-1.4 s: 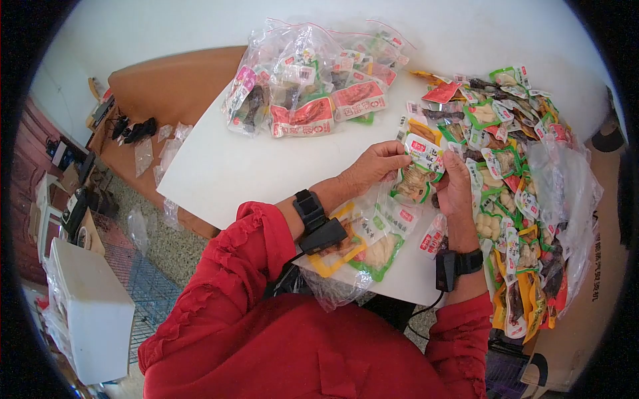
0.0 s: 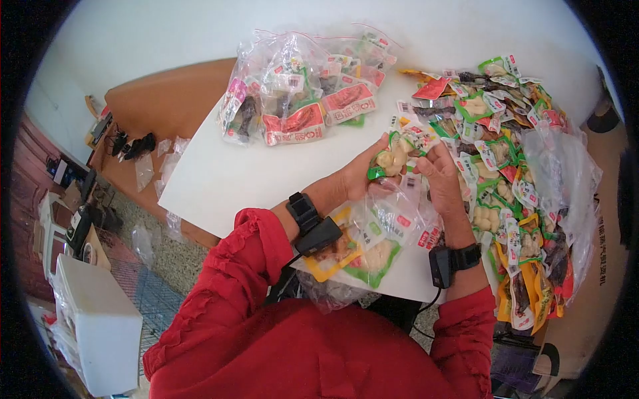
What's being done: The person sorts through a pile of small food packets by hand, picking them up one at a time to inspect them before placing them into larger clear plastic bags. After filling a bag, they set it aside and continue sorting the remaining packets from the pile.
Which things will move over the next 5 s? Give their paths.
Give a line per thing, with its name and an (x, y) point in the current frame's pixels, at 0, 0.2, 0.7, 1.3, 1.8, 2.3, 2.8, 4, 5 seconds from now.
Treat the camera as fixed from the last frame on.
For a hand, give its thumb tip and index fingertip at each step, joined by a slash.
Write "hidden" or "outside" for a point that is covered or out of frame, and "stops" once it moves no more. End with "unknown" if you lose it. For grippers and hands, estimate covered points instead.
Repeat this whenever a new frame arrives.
green and white snack packet: (401, 150) (411, 153) (417, 152) stops
left hand: (384, 133)/(408, 161) (390, 139)/(415, 167) (406, 173)/(412, 174) stops
right hand: (424, 154)/(418, 140) (431, 150)/(428, 147) (448, 146)/(439, 151) (453, 146)/(439, 151) stops

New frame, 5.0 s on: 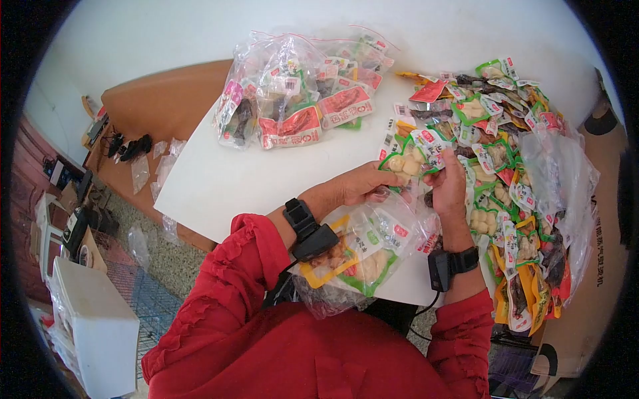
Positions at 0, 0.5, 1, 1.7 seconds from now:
left hand: (403, 180)/(410, 177) (403, 179)/(410, 177) (405, 179)/(410, 176) (387, 171)/(386, 166)
right hand: (451, 149)/(433, 152) (452, 149)/(434, 153) (442, 150)/(431, 151) (435, 157)/(429, 144)

